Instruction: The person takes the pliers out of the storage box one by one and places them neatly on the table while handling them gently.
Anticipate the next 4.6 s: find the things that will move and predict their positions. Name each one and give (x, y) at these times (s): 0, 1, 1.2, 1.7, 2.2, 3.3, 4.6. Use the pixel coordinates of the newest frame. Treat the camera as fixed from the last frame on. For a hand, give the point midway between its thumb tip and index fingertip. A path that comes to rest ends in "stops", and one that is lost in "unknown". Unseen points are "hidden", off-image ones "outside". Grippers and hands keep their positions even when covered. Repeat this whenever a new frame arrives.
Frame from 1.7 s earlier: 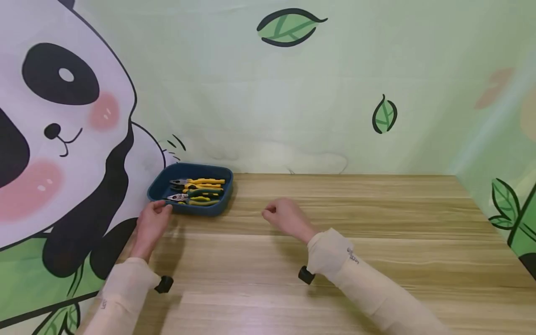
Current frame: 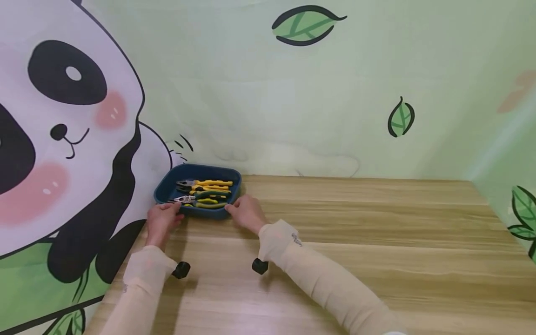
blue plastic storage box: (198, 192) (201, 194) (204, 194) (212, 199) (222, 203) (240, 211) (272, 223)
green and yellow handled pliers: (200, 199) (202, 200) (205, 202) (213, 208) (223, 213) (241, 222) (272, 235)
left hand: (183, 201) (188, 203) (191, 206) (199, 211) (208, 218) (228, 228) (259, 243)
right hand: (230, 209) (229, 208) (232, 208) (242, 211) (253, 216) (275, 225) (309, 239)

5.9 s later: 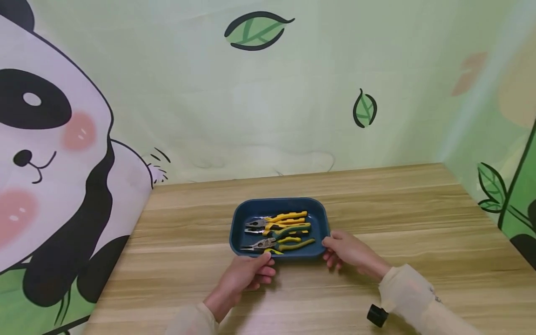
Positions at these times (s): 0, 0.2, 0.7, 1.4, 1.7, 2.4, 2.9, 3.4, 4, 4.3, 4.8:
blue plastic storage box: (280, 229) (284, 229) (289, 229) (293, 231) stops
green and yellow handled pliers: (281, 241) (284, 242) (289, 243) stops
left hand: (269, 252) (273, 254) (275, 257) (254, 254) (250, 251) (244, 231) (245, 221) stops
right hand: (316, 241) (320, 241) (325, 241) (329, 240) (329, 240) (329, 240) (329, 241) (332, 239) (331, 226) (325, 214) (311, 208)

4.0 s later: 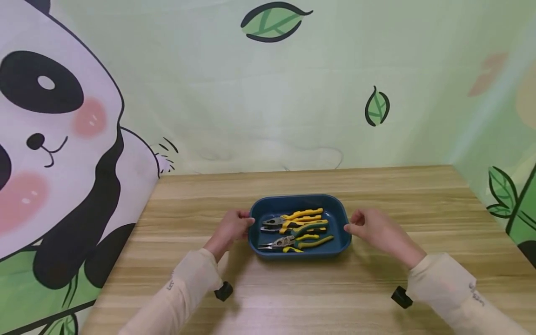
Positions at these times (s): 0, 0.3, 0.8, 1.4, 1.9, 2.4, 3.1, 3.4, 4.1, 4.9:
right hand: (339, 223) (333, 212) (321, 205) (305, 210) (299, 218) (297, 225) (295, 228) (295, 230) (294, 232) (291, 232)

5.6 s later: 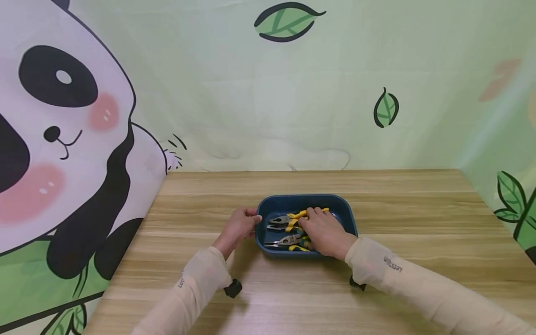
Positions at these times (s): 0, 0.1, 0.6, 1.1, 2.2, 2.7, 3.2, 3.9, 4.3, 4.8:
green and yellow handled pliers: (305, 239) (305, 239) (305, 238) (309, 237) (309, 232) (309, 232) (310, 232) (314, 220) (319, 212) (326, 202)
right hand: (297, 230) (297, 230) (300, 233) (304, 232) (305, 229) (300, 228) (298, 226) (305, 216) (308, 209) (313, 200)

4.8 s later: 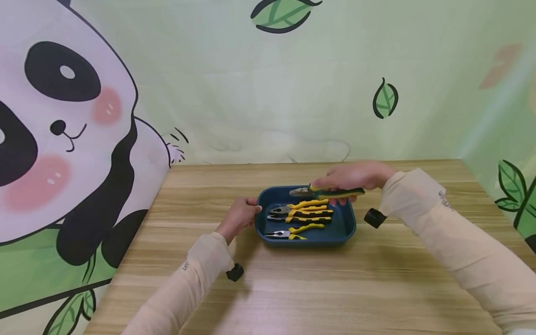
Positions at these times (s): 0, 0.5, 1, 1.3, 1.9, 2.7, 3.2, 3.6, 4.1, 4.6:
green and yellow handled pliers: (323, 193) (328, 181) (342, 171) (351, 168) (370, 162) (392, 157) (404, 155) (415, 159) (425, 162) (433, 166)
right hand: (311, 191) (317, 181) (330, 173) (337, 171) (356, 167) (376, 164) (387, 164) (398, 165) (410, 164) (416, 174)

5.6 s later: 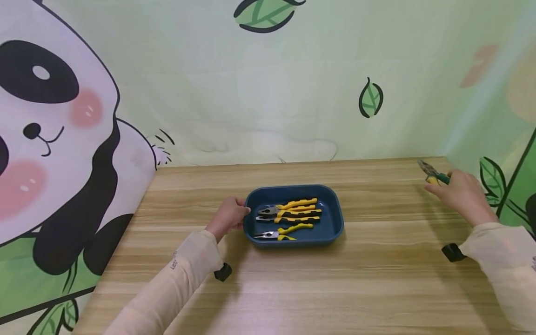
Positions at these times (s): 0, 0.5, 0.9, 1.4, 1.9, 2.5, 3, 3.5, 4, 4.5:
green and yellow handled pliers: (437, 177) (446, 183) (449, 187) (448, 191) (445, 195) (442, 198) stops
right hand: (422, 177) (430, 184) (433, 188) (428, 199) unknown

